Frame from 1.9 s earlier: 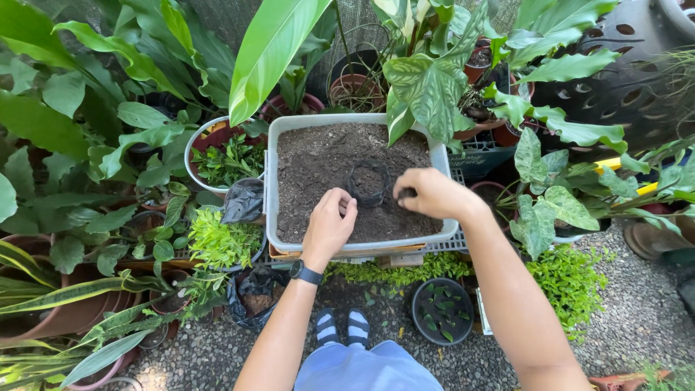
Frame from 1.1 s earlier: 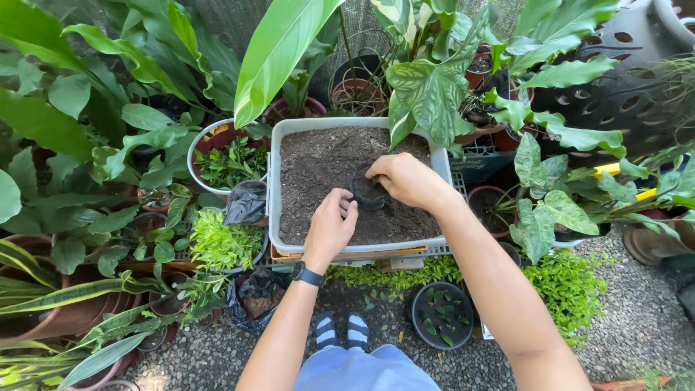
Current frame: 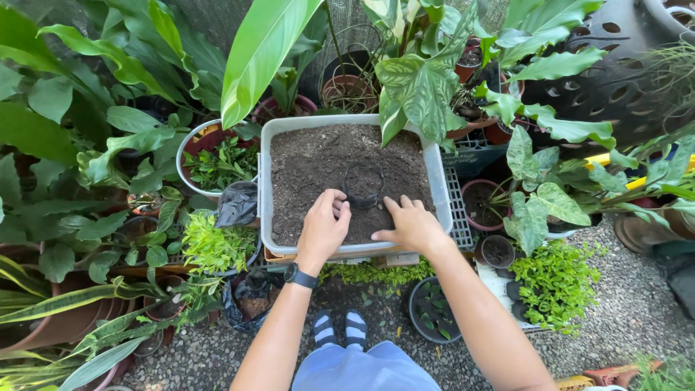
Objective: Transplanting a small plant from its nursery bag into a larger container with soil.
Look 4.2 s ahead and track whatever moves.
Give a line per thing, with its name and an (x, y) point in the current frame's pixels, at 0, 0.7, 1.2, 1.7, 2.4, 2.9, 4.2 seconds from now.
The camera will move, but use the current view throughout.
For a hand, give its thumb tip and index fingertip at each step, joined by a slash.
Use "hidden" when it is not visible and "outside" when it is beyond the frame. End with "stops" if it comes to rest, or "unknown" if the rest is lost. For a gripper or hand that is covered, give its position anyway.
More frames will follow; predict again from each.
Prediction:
right hand: (375, 239)/(387, 196) (401, 203)/(399, 191) (364, 182)/(361, 166) (375, 168)/(364, 160) (361, 187)/(358, 180) (352, 181)/(350, 171) (363, 169)/(364, 160)

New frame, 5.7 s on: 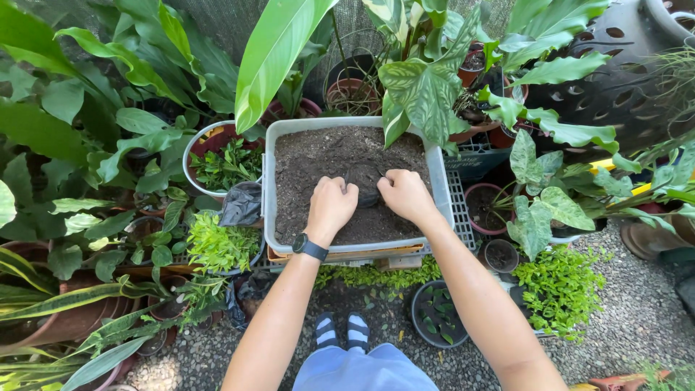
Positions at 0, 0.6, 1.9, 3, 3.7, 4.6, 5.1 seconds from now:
left hand: (354, 184)/(344, 197) (347, 195)/(344, 207) (350, 206)/(344, 214) (349, 205)/(343, 213) (349, 206)/(344, 213) (341, 195)/(335, 207) (347, 177)/(341, 187)
right hand: (381, 179)/(389, 188) (377, 216)/(387, 197) (397, 195)/(394, 182) (364, 176)/(360, 171) (411, 185)/(404, 179) (391, 184)/(401, 191) (384, 173)/(392, 177)

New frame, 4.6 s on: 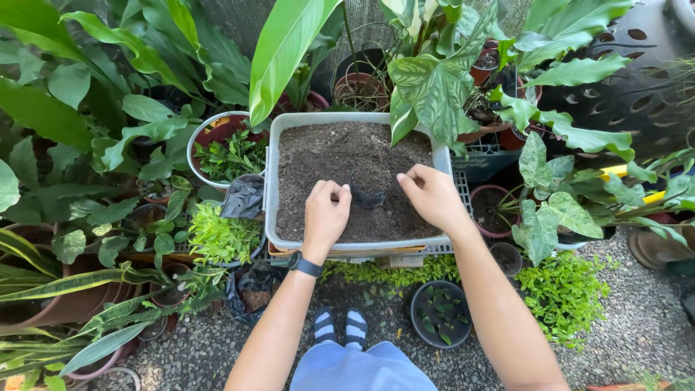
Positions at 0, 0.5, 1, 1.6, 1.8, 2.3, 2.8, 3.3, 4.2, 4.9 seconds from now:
left hand: (348, 186)/(341, 198) (355, 168)/(348, 178) (360, 174)/(349, 186) (346, 187)/(342, 196) (347, 188)/(344, 197) (348, 189)/(345, 197) (351, 190)/(348, 199) stops
right hand: (399, 177)/(409, 185) (393, 165)/(400, 170) (390, 172)/(398, 184) (365, 187)/(357, 176) (367, 172)/(361, 166) (405, 173)/(399, 155) (377, 238)/(368, 228) (413, 227)/(407, 220) (375, 164)/(373, 154) (369, 190)/(371, 175)

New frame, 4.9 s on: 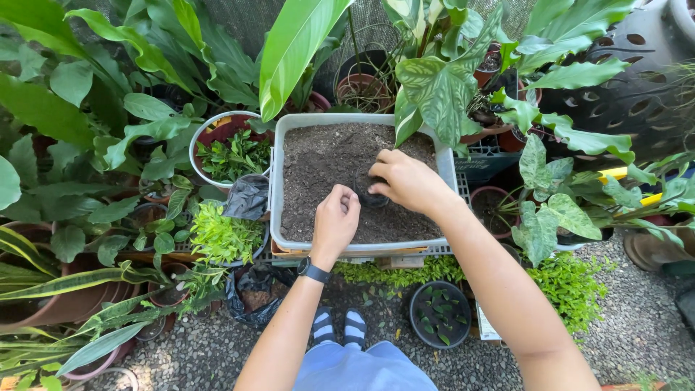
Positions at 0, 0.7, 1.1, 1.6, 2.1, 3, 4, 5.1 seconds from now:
left hand: (356, 196)/(352, 197) (355, 196)/(351, 198) (355, 196)/(351, 198) (354, 195)/(352, 197) (358, 176)/(348, 186) (360, 183)/(351, 193) (357, 170)/(354, 171) (352, 190)/(349, 195)
right hand: (372, 191)/(373, 176) (385, 168)/(378, 160) (383, 183)/(367, 171) (373, 173)/(377, 165) (394, 173)/(403, 176) (394, 179)/(403, 187) (395, 172)/(404, 189) (395, 231)/(390, 216)

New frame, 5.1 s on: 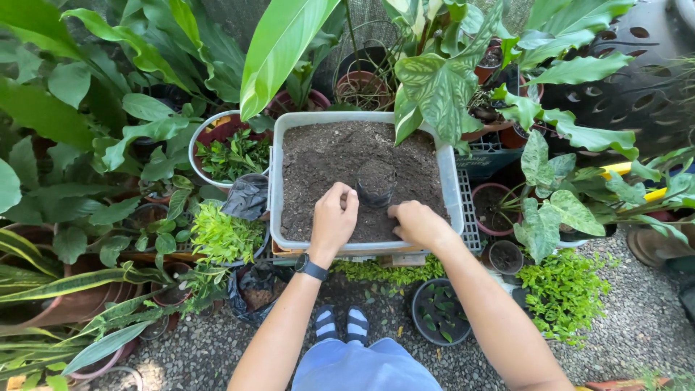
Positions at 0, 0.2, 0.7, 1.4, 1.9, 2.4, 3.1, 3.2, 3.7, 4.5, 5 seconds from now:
bunch of yellow-green leafy cuttings: hidden hidden hidden hidden hidden hidden hidden hidden hidden (228, 210) (197, 210)
left hand: (352, 191)/(350, 196) (353, 194)/(351, 199) (353, 196)/(349, 200) (351, 194)/(348, 199) (350, 193)/(347, 197) (348, 193)/(346, 197) (341, 194)/(339, 196) (340, 194)/(338, 194) (242, 220)/(239, 216) (213, 252)/(213, 247) (210, 241)/(209, 234)
right hand: (397, 232)/(391, 217) (400, 206)/(397, 198) (381, 188)/(375, 177) (384, 165)/(374, 157) (386, 183)/(385, 177) (386, 182)/(386, 170) (409, 159)/(419, 151) (411, 154)/(413, 148) (236, 208)/(236, 199) (241, 231)/(252, 229) (219, 226)/(227, 227)

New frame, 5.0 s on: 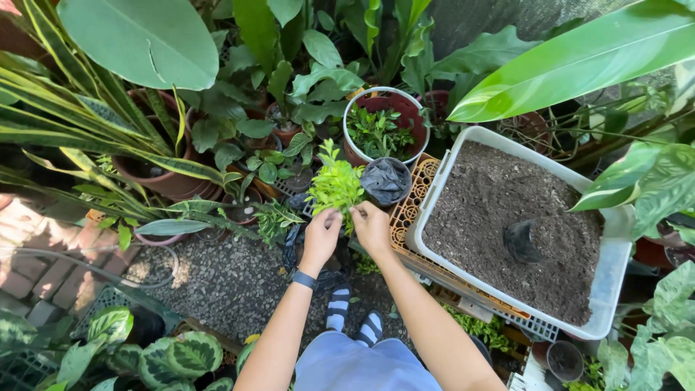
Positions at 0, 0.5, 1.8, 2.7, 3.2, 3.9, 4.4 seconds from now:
bunch of yellow-green leafy cuttings: (339, 185) (440, 179) (632, 199) (637, 192) (623, 204) (598, 207) (587, 214)
left hand: (338, 217)/(338, 210) (438, 213)/(444, 192) (604, 220)/(623, 200) (590, 239)/(592, 234) (565, 262)/(553, 253) (577, 232)/(579, 211) (561, 229)/(575, 207)
right hand: (352, 208)/(355, 211) (436, 223)/(434, 218) (619, 224)/(625, 211) (637, 212)/(638, 202) (622, 226)/(622, 209) (596, 224)/(591, 212) (589, 232)/(589, 220)

